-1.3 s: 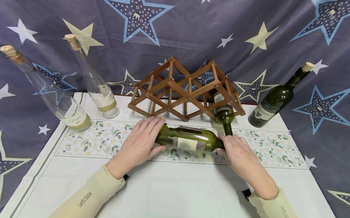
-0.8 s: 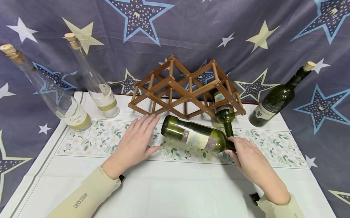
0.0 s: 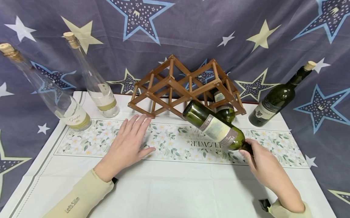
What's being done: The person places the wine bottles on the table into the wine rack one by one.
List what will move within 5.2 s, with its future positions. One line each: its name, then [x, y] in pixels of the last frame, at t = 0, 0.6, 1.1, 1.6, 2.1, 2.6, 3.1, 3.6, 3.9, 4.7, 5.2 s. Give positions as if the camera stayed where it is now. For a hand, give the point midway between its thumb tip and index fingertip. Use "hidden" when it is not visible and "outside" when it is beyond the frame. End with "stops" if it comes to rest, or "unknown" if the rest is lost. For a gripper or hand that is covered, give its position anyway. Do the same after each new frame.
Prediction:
green wine bottle with cream and purple label: [218, 129] [229, 124] [230, 122] [227, 123] [223, 120] [220, 117] [215, 109] [214, 105] [213, 103] [212, 100] [212, 98]
left hand: [149, 133] [143, 135] stops
right hand: [237, 144] [245, 145] [243, 146] [234, 148] [226, 146] [221, 140] [215, 135] [212, 128] [211, 126] [210, 119] [209, 117]

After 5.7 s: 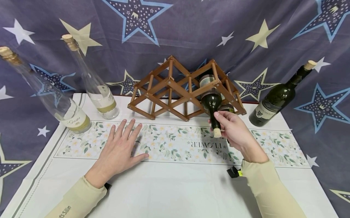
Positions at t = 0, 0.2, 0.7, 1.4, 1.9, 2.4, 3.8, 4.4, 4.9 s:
right hand: [208, 113] [208, 113] [209, 112] [217, 113] [226, 113] [237, 113] [270, 108] [272, 103] [273, 101]

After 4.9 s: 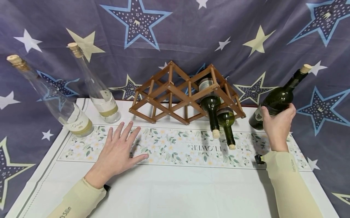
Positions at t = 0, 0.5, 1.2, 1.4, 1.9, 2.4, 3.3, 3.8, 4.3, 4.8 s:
green wine bottle with white and gray crest label: [277, 101] [277, 101] [276, 102] [276, 103] [275, 104] [270, 102] [249, 104] [238, 107] [226, 109] [215, 112]
right hand: [272, 104] [266, 107] [265, 108] [266, 108] [268, 109] [264, 108] [252, 108] [244, 107] [233, 109] [223, 111]

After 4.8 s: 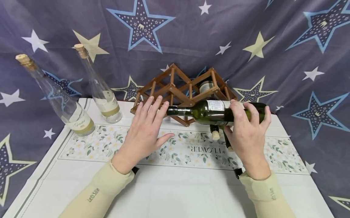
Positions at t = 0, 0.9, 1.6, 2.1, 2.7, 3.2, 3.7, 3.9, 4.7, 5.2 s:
green wine bottle with white and gray crest label: [215, 113] [204, 115] [201, 116] [197, 116] [189, 115] [182, 116] [175, 116] [170, 118] [164, 127] [163, 133]
left hand: [167, 120] [173, 114] [170, 114] [165, 114] [158, 115] [150, 117] [141, 120] [138, 122] [134, 134] [135, 141]
right hand: [223, 113] [214, 116] [210, 118] [209, 117] [216, 115] [224, 113] [231, 114] [235, 115] [240, 121] [242, 125]

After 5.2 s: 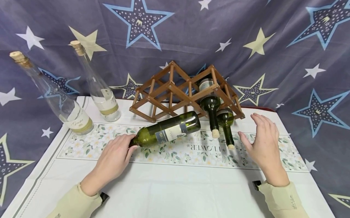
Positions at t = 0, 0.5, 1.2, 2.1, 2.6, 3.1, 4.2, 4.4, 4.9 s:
green wine bottle with white and gray crest label: [162, 131] [163, 134] [166, 135] [171, 133] [173, 133] [174, 134] [178, 134] [179, 134] [181, 133]
left hand: [133, 140] [136, 144] [140, 148] [148, 151] [151, 157] [155, 157] [162, 160] [165, 162] [171, 161]
right hand: [242, 124] [240, 128] [238, 131] unknown

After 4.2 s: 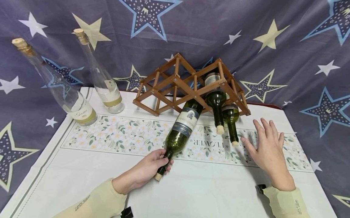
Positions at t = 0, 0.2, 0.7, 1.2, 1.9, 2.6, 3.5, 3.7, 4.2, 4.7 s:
green wine bottle with white and gray crest label: [182, 130] [182, 129] [185, 129] [187, 126] [190, 121] [191, 115] [192, 109] [192, 108] stops
left hand: [165, 154] [167, 156] [174, 156] [178, 154] [182, 148] [186, 138] [190, 129] [190, 127] [190, 125] [189, 123]

